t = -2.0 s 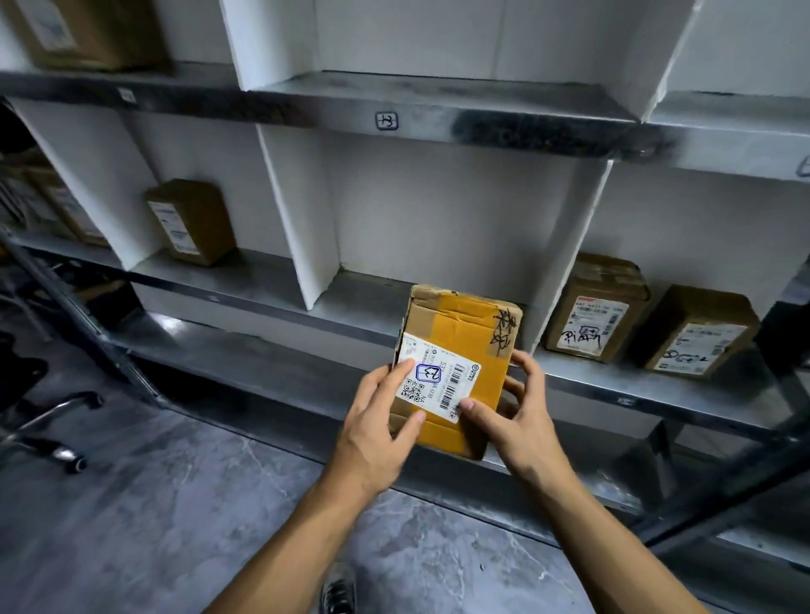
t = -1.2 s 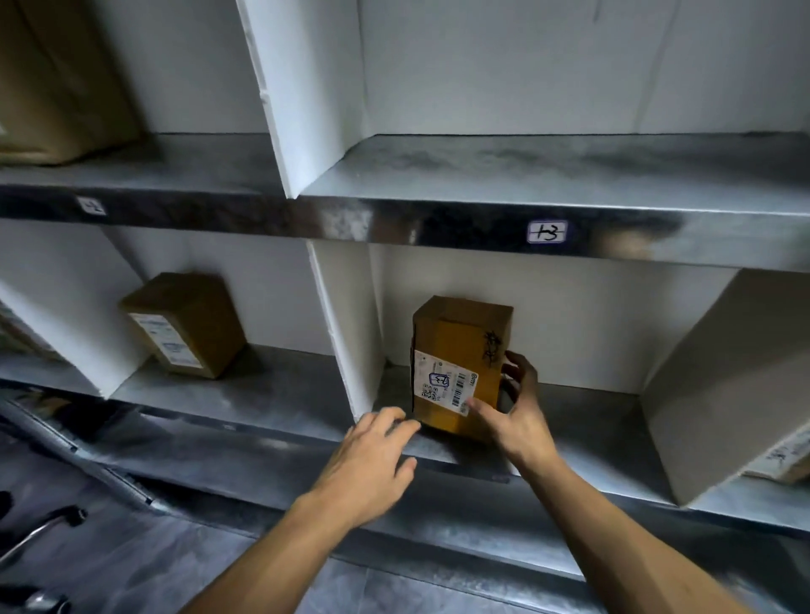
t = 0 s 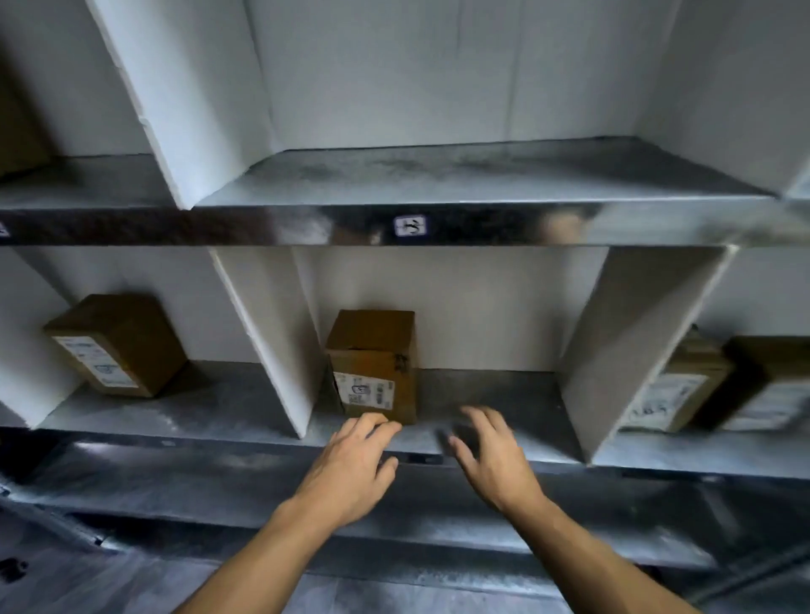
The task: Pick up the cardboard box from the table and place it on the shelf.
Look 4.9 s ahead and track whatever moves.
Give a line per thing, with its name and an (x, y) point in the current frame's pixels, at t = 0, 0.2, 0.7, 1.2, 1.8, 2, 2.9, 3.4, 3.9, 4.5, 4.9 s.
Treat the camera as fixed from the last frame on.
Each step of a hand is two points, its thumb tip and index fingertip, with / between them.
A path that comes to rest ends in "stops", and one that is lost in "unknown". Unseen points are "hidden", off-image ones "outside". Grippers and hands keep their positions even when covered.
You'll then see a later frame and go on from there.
left hand: (398, 449)/(404, 413) (492, 484)/(494, 445) outside outside outside outside outside outside outside outside (371, 511)/(299, 336)
right hand: (450, 436)/(458, 411) (561, 500)/(562, 478) outside outside outside outside unknown

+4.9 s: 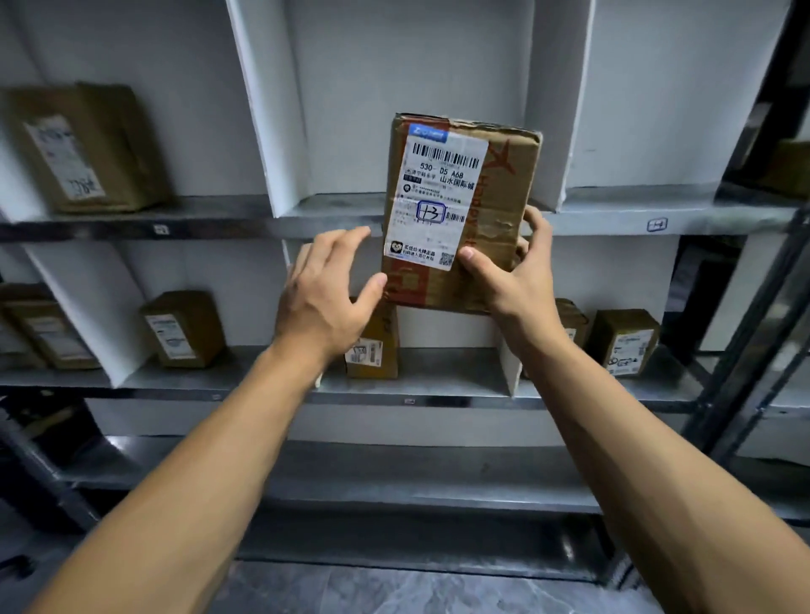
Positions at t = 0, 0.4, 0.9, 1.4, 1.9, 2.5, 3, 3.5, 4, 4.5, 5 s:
cardboard box with red stripe and airplane print: (458, 213) (389, 107) (365, 128) (350, 147) stops
left hand: (379, 275)/(360, 231) (328, 199)/(315, 163) (336, 183)/(326, 156) (331, 193)/(323, 164) (317, 209)/(316, 180) (431, 322)/(439, 295) (758, 507)/(776, 465) outside unknown
right hand: (461, 247)/(513, 204) (397, 136)/(442, 92) (372, 145)/(404, 111) (361, 173)/(391, 130) (377, 173)/(399, 149) (495, 350)/(514, 347) outside unknown

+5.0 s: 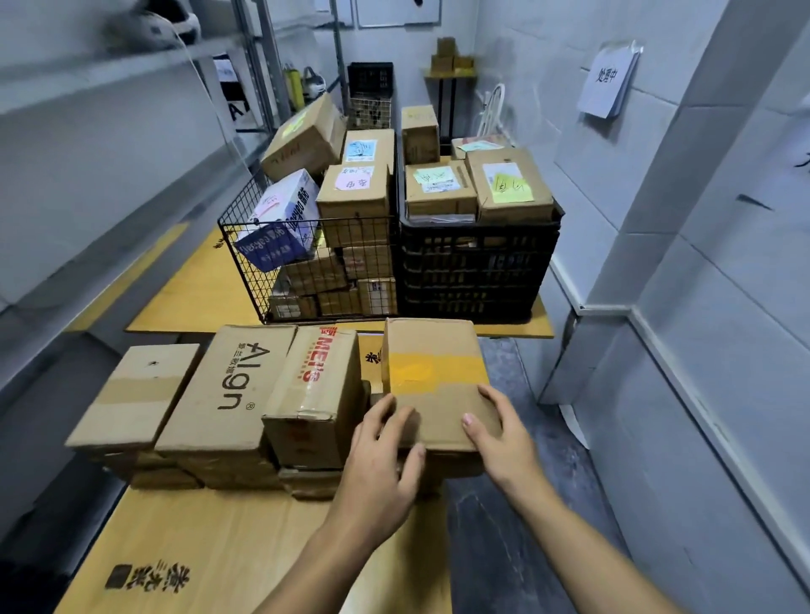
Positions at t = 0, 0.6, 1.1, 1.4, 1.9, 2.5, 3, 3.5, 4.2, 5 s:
larger cardboard box with yellow tape band: (434, 390) (481, 387) (507, 386) (488, 413) (470, 404) (424, 431) outside hidden hidden hidden
left hand: (422, 442)/(414, 401) (461, 423)/(436, 396) (514, 449)/(480, 396) (478, 441)/(467, 412) (477, 459)/(434, 428) (442, 546)/(383, 485) outside unknown
right hand: (464, 416)/(475, 387) (533, 425)/(533, 395) (548, 428)/(551, 391) (543, 434)/(554, 399) (539, 456)/(543, 408) (534, 477)/(504, 443) outside unknown

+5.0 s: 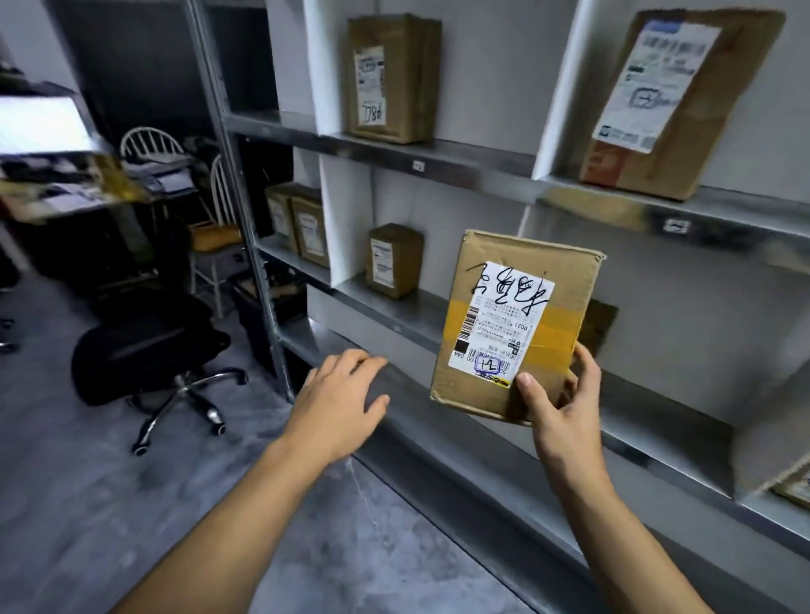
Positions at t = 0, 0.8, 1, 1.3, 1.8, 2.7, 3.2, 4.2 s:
larger cardboard box with yellow tape band: (515, 327) (461, 178) (463, 134) (445, 177) (412, 225) (288, 200) (295, 203) (440, 32)
left hand: (388, 390)/(385, 351) (347, 242)/(351, 213) (359, 209)/(361, 180) (350, 243)/(349, 222) (335, 275)/(336, 255) (230, 252)/(241, 237) (237, 245)/(248, 228) (329, 112)/(342, 82)
right hand: (522, 373)/(569, 337) (449, 227)/(496, 198) (448, 182)/(498, 151) (434, 221)/(473, 191) (407, 260)/(439, 231) (282, 225)/(303, 204) (286, 226)/(314, 208) (435, 75)/(475, 34)

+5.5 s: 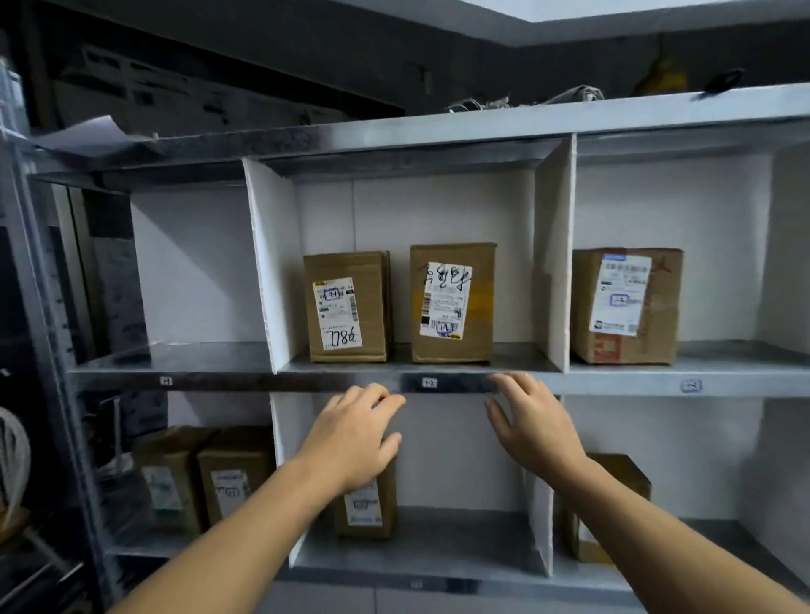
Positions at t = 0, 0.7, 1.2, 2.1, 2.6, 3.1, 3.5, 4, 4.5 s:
left hand: (404, 424)/(407, 384) outside outside unknown
right hand: (487, 403)/(488, 379) outside unknown

